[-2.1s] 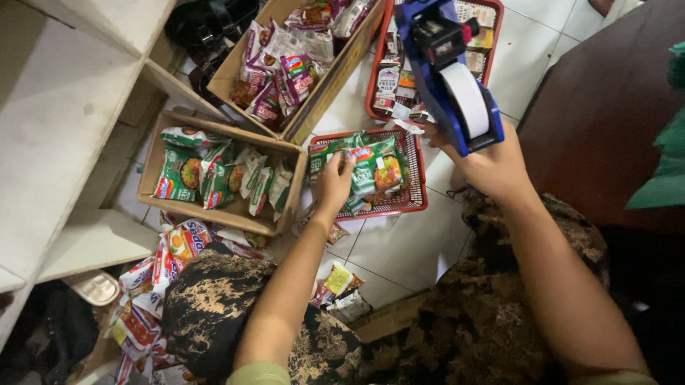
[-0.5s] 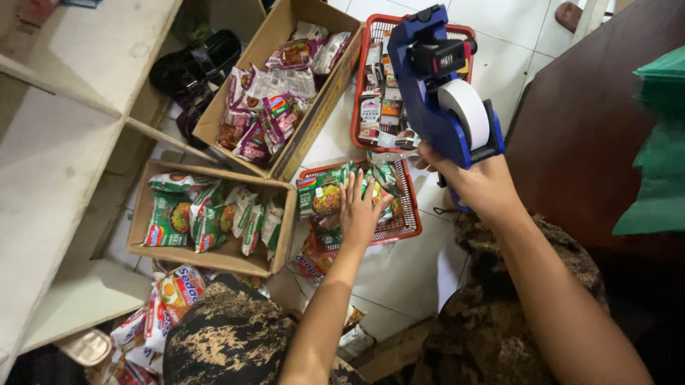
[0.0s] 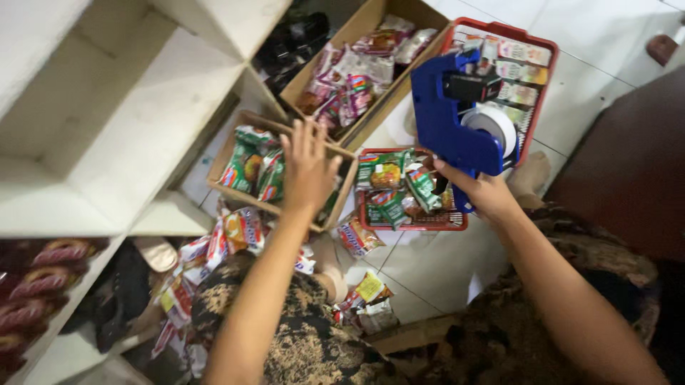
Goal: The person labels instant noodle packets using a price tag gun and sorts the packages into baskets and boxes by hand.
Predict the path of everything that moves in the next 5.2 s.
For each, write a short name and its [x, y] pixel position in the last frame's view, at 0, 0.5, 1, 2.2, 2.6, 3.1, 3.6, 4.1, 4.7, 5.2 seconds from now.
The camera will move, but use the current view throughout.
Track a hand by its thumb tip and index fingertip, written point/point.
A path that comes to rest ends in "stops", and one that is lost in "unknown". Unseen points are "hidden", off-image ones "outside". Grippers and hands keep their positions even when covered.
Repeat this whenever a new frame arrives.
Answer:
blue price tag gun: [458, 120] [389, 136] [399, 145] [443, 132] [482, 125] [535, 114] [522, 133] [503, 138] [494, 142] [489, 138]
green Indomie noodle packet: [329, 187] [326, 189] [332, 181] [339, 175] [408, 187] [371, 120] [370, 110] stops
left hand: [338, 158]/[320, 124] [323, 190]/[315, 170] [344, 188]/[336, 163] [301, 146]/[304, 148] [373, 143]/[377, 142] [344, 98]/[341, 96] [338, 91]/[338, 88] stops
right hand: [439, 167]/[437, 153] [378, 171]/[376, 163] [384, 173]/[379, 172] [416, 162]/[412, 159] [449, 172]/[447, 165] [503, 157]/[482, 160] [488, 182]/[471, 182] [477, 190]/[461, 197] [487, 196]/[472, 207] [480, 183]/[463, 192]

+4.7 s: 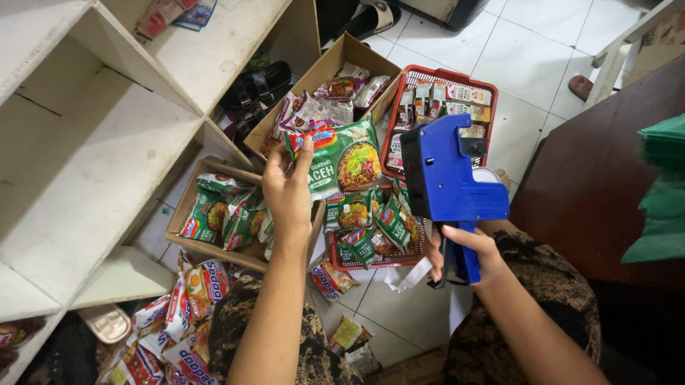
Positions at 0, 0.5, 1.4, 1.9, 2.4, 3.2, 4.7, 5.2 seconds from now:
blue price tag gun: [451, 182] [446, 179] [458, 183] [456, 175] [452, 177] [430, 195] [422, 201] [416, 205]
green Indomie noodle packet: [336, 159] [337, 158] [338, 159] [341, 158] [344, 158] [361, 159] [366, 158] [358, 154]
left hand: [306, 142]/[306, 140] [306, 141]/[306, 138] [311, 142]/[309, 138] [313, 141]/[308, 130] [318, 141]/[315, 135] [346, 145]/[340, 136] [337, 152]/[331, 142] [326, 147]/[322, 140]
right hand: [451, 231]/[439, 241] [443, 219]/[429, 228] [446, 247]/[434, 243] [432, 221]/[427, 226] [437, 224]/[426, 227] [405, 232]/[406, 238] [408, 244]/[406, 240] [405, 247]/[402, 243]

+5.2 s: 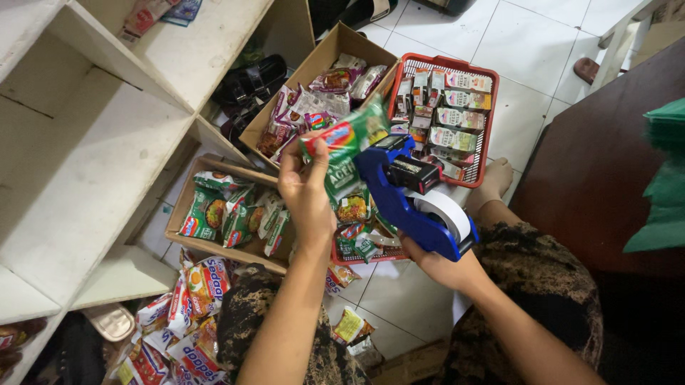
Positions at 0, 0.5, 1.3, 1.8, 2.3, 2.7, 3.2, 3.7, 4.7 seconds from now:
blue price tag gun: [414, 198] [413, 196] [458, 152] [492, 136] [484, 136] [470, 134] [380, 150] [328, 170] [355, 181]
green Indomie noodle packet: [348, 148] [328, 132] [387, 187] [352, 204] [379, 212] [386, 215] stops
green Indomie noodle packet: [241, 218] [241, 218] [241, 218] [241, 218] [241, 218] [241, 218] [243, 212] [245, 206] [266, 191]
left hand: [319, 142]/[315, 134] [276, 129]/[273, 120] [366, 179]/[359, 170] [345, 206]/[328, 193] [380, 219]/[362, 204] [383, 214]/[364, 196] [261, 197]/[250, 188] [250, 218]/[243, 206] [248, 184]/[245, 183]
right hand: [404, 241]/[401, 236] [405, 240]/[404, 222] [417, 193]/[429, 181] [453, 170]/[460, 164] [447, 163]/[449, 162] [438, 166]/[438, 162] [370, 193]/[369, 181] [317, 200]/[311, 196] [348, 217]/[343, 214]

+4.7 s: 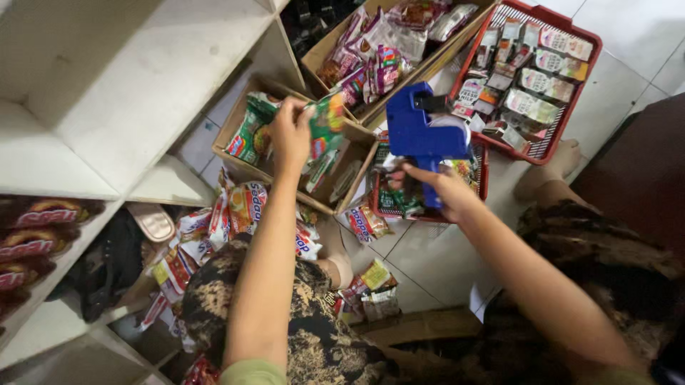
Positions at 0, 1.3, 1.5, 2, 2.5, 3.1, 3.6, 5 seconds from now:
blue price tag gun: [424, 130] [621, 106] [623, 104] [602, 109] [583, 129] [583, 142] [597, 152] [568, 154]
green Indomie noodle packet: [325, 123] [493, 139] [476, 126] [433, 83] [435, 86] [437, 83] [437, 87] [440, 88]
left hand: [305, 112]/[303, 111] [472, 123]/[466, 103] [467, 118]/[458, 98] [405, 67]/[392, 63] [394, 66]/[392, 65] [391, 60]/[396, 65] [395, 65]/[399, 64] [399, 62]/[405, 66]
right hand: [408, 168]/[400, 165] [552, 146]/[548, 129] [543, 149]/[539, 134] [531, 166]/[536, 180] [528, 195]/[525, 201] [534, 224]/[529, 216] [537, 232]/[518, 208] [557, 230]/[515, 232]

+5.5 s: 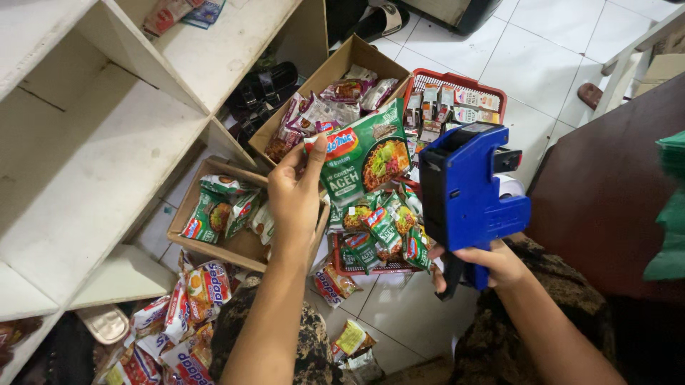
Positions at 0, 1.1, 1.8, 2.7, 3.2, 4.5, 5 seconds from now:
blue price tag gun: [471, 196] [456, 194] [444, 195] [438, 206] [449, 200] [464, 156] [455, 160]
green Indomie noodle packet: [362, 155] [376, 154] [389, 151] [379, 143] [358, 133] [391, 231] [390, 233]
left hand: [319, 141]/[331, 144] [346, 140]/[347, 127] [353, 144]/[357, 131] [335, 137]/[342, 123] [296, 125]/[307, 109] [380, 219]/[363, 210] [389, 217]/[372, 209]
right hand: [462, 252]/[441, 234] [433, 234]/[436, 222] [423, 228]/[431, 219] [420, 236]/[427, 223] [427, 232]/[438, 217] [437, 191]/[445, 187] [431, 196]/[433, 189]

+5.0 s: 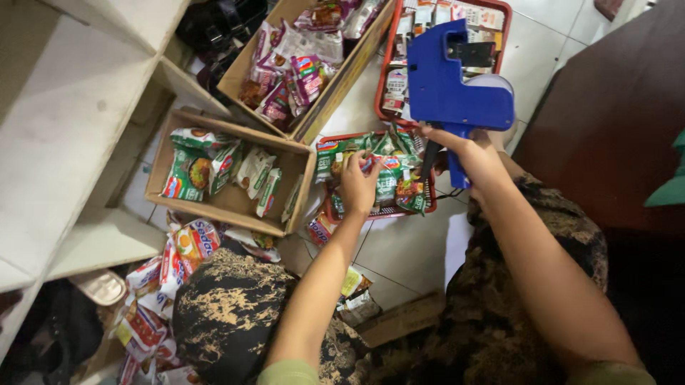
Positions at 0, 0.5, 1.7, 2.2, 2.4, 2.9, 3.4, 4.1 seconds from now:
blue price tag gun: [457, 86] [422, 105] [373, 101] [457, 92] [480, 94] [484, 100] [486, 103] [493, 105]
green Indomie noodle packet: [269, 192] [269, 192] [275, 162] [359, 167] [385, 159] [391, 156] [388, 161] [398, 153]
left hand: [384, 160]/[365, 152] [251, 160]/[243, 152] [267, 183]/[269, 180] [329, 165]/[322, 141] [358, 158]/[353, 132] [416, 202]/[378, 205] [472, 212]/[437, 200] [431, 235]/[412, 216]
right hand: [428, 133]/[431, 124] [400, 144]/[398, 141] [353, 128]/[343, 129] [418, 151]/[415, 130] [426, 153]/[425, 135] [431, 153]/[429, 136] [430, 158]/[427, 139] [438, 156]/[438, 140]

